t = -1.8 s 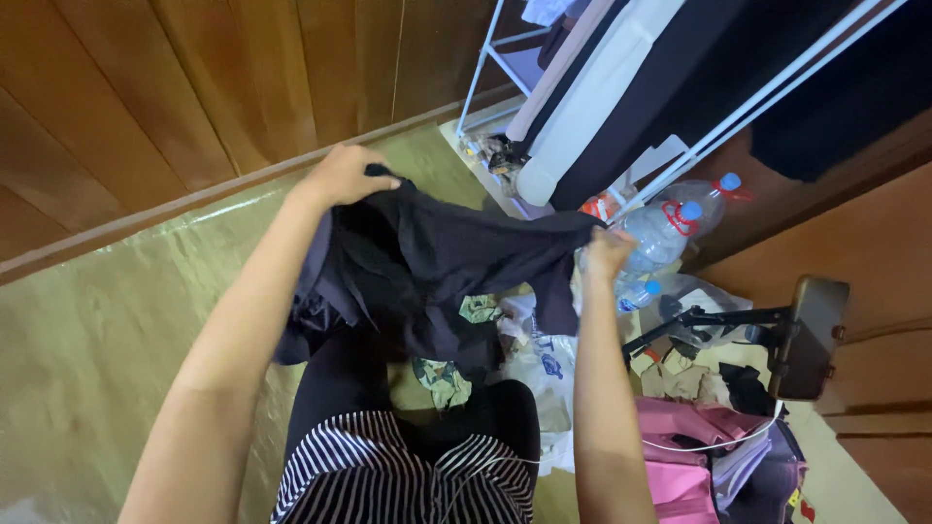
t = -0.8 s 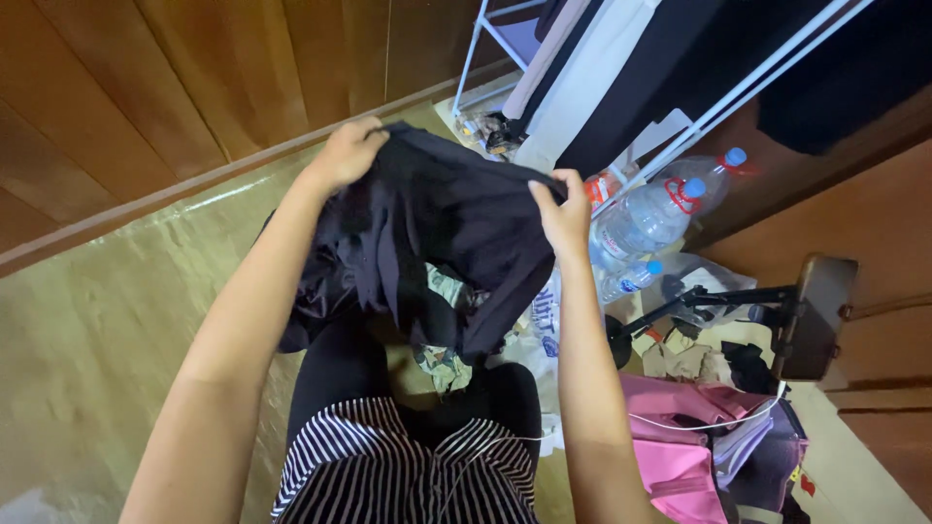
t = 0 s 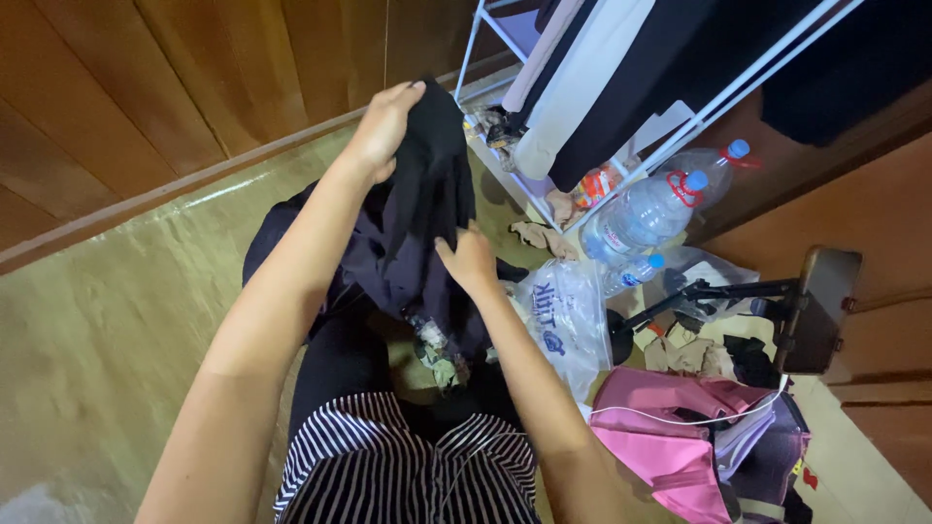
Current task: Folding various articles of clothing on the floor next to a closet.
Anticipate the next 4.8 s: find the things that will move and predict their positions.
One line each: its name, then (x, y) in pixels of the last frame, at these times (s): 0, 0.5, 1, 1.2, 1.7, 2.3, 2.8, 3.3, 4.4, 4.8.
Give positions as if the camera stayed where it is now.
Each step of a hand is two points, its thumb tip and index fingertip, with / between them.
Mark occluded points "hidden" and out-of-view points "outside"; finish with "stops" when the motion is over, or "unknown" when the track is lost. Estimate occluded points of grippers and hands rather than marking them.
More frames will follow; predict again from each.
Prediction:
black garment: (425, 211) (429, 169) (431, 170) (409, 179) (473, 189) (475, 157) (451, 195) (486, 150) (452, 230) (456, 226)
left hand: (420, 86)/(437, 92) outside unknown
right hand: (435, 240)/(453, 230) (495, 214)/(505, 218) (507, 220)/(523, 227) (527, 216)/(533, 227) (612, 159)/(610, 166) (645, 139)/(641, 151) (594, 155)/(594, 167) (651, 129)/(649, 139) (573, 139)/(537, 146) (521, 184)/(508, 179)

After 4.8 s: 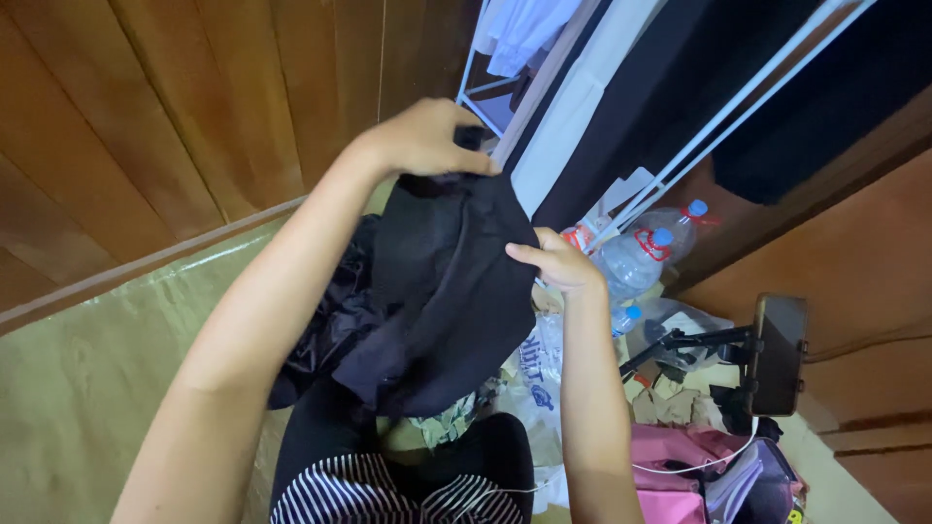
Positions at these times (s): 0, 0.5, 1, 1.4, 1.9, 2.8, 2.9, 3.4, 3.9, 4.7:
black garment: (451, 291) (470, 266) (448, 284) (464, 239) (475, 257) (456, 320) (465, 293) (386, 272) (420, 282) (459, 275)
left hand: (487, 171)/(488, 145) (423, 151)/(440, 145) (469, 215)/(475, 169) (481, 211)/(491, 149) (447, 261)/(455, 246) (425, 237)/(421, 227) (397, 251)/(386, 250) (410, 280)/(431, 266) (404, 288)/(429, 286) (425, 295)/(428, 301)
right hand: (510, 250)/(498, 246) (539, 204)/(517, 189) (486, 205)/(493, 181) (504, 253)/(511, 200) (530, 203)/(524, 196) (486, 259)/(481, 254) (486, 242)/(482, 240) (400, 236)/(388, 234) (473, 254)/(471, 250) (489, 282)/(485, 281)

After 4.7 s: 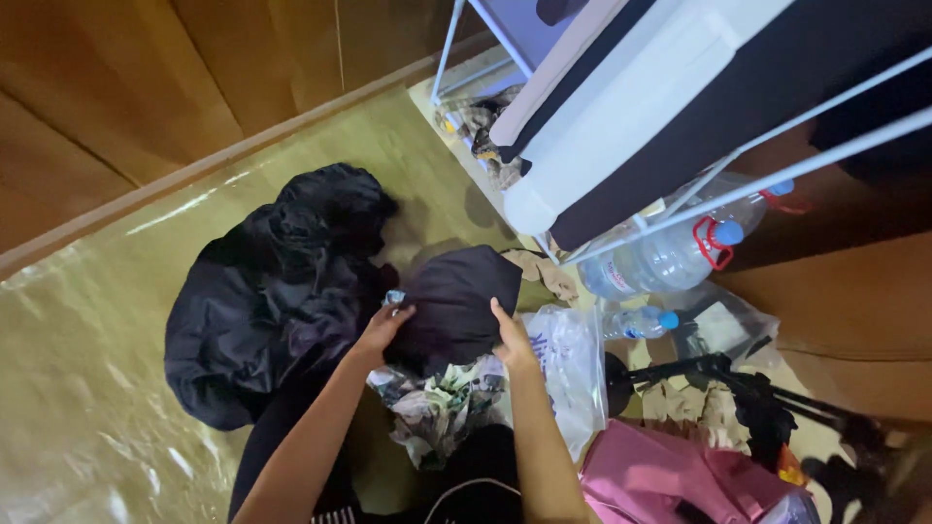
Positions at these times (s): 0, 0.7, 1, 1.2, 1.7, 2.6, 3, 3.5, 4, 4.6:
black garment: (454, 303) (453, 283) stops
blue, green and beige patterned garment: (440, 406) (426, 389) (405, 413) (412, 411) (462, 361) (416, 447) (442, 456) (502, 400) (436, 418) (611, 311)
left hand: (409, 303)/(413, 303) (405, 345)/(398, 317) (372, 393)/(379, 375) (380, 417)/(380, 373) (398, 350)/(415, 324) (511, 356)/(517, 348) (439, 396)/(455, 355) (298, 287)/(303, 272) (413, 243)/(431, 221) (428, 392)/(423, 348)
right hand: (492, 297)/(487, 288) (440, 350)/(461, 328) (424, 396)/(432, 374) (426, 388)/(430, 385) (535, 326)/(520, 328) (485, 347)/(504, 309) (588, 340)/(573, 315) outside (528, 342)/(573, 280) (826, 321)/(786, 268)

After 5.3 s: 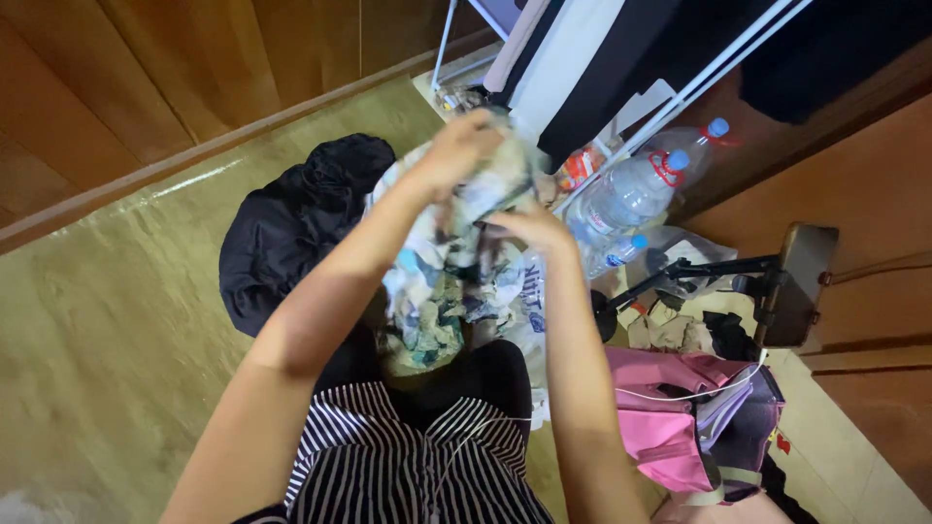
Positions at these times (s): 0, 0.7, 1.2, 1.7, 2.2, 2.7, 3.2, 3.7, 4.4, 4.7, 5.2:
blue, green and beige patterned garment: (449, 247) (516, 172) (490, 194) (441, 235) (437, 227) (427, 229) (434, 238) (439, 244) (451, 223) (453, 242) (440, 229)
left hand: (500, 138)/(498, 142) (432, 231)/(437, 214) (354, 128)/(361, 119) (398, 157)/(407, 158) (450, 121)/(469, 110) (421, 105)/(433, 108) (409, 122)/(416, 111) (361, 184)/(365, 161) (360, 133)/(346, 137) (386, 143)/(387, 154) (383, 106)/(398, 119)
right hand: (489, 210)/(491, 200) (604, 135)/(590, 124) (641, 161)/(623, 155) (576, 233)/(575, 222) (471, 218)/(474, 202) (481, 220)/(486, 217) (525, 216)/(523, 209) (546, 200)/(540, 200) (581, 177)/(577, 187) (602, 174)/(589, 178) (556, 195)/(566, 196)

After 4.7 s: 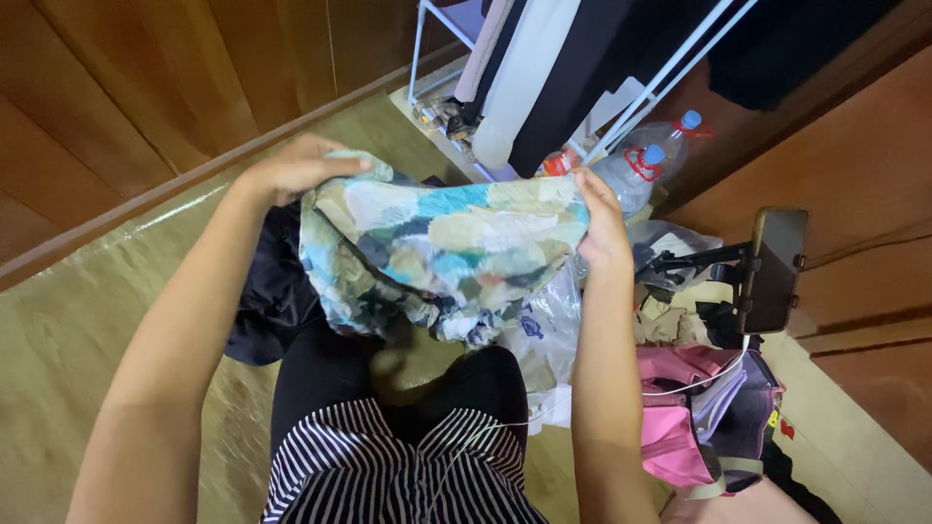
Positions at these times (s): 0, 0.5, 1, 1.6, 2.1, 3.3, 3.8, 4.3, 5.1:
blue, green and beige patterned garment: (437, 250) (423, 239) (418, 244) (430, 252) (445, 257) (414, 253) (446, 278) (434, 271) (407, 186)
left hand: (364, 158)/(365, 168) (357, 122)/(373, 134) (431, 130)/(457, 136) (391, 166)/(380, 161) (396, 196)/(390, 219) (384, 142)/(376, 154) (449, 235)/(458, 181) (452, 161)/(450, 170) (356, 26)/(348, 48)
right hand: (578, 174)/(566, 179) (536, 198)/(546, 199) (460, 231)/(461, 218) (548, 185)/(555, 182) (566, 189)/(548, 180) (467, 222)/(472, 221) (473, 205)/(471, 214) (441, 231)/(455, 193) (510, 211)/(508, 212)

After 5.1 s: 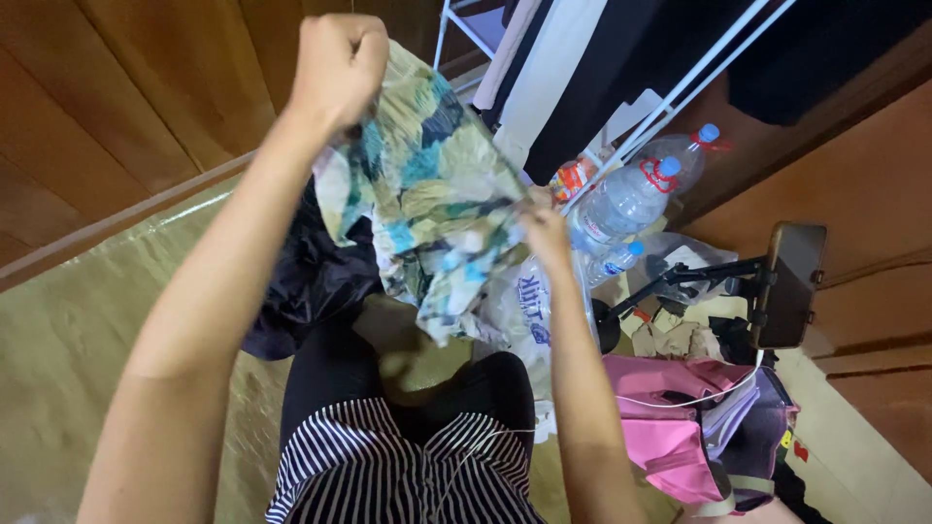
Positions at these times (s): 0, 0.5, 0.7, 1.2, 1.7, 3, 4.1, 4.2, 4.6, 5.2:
blue, green and beige patterned garment: (422, 189) (480, 145) (496, 139) (474, 210) (434, 267) (453, 312) (488, 241) (479, 225) (418, 209) (407, 242)
right hand: (522, 216)/(520, 217) (701, 86)/(694, 79) (727, 90)/(711, 86) (675, 139)/(663, 129) (529, 214)/(496, 218) (507, 222)/(498, 194) (523, 172)/(516, 157) (503, 161)/(503, 138) (475, 157)/(453, 153) (399, 229)/(437, 180)

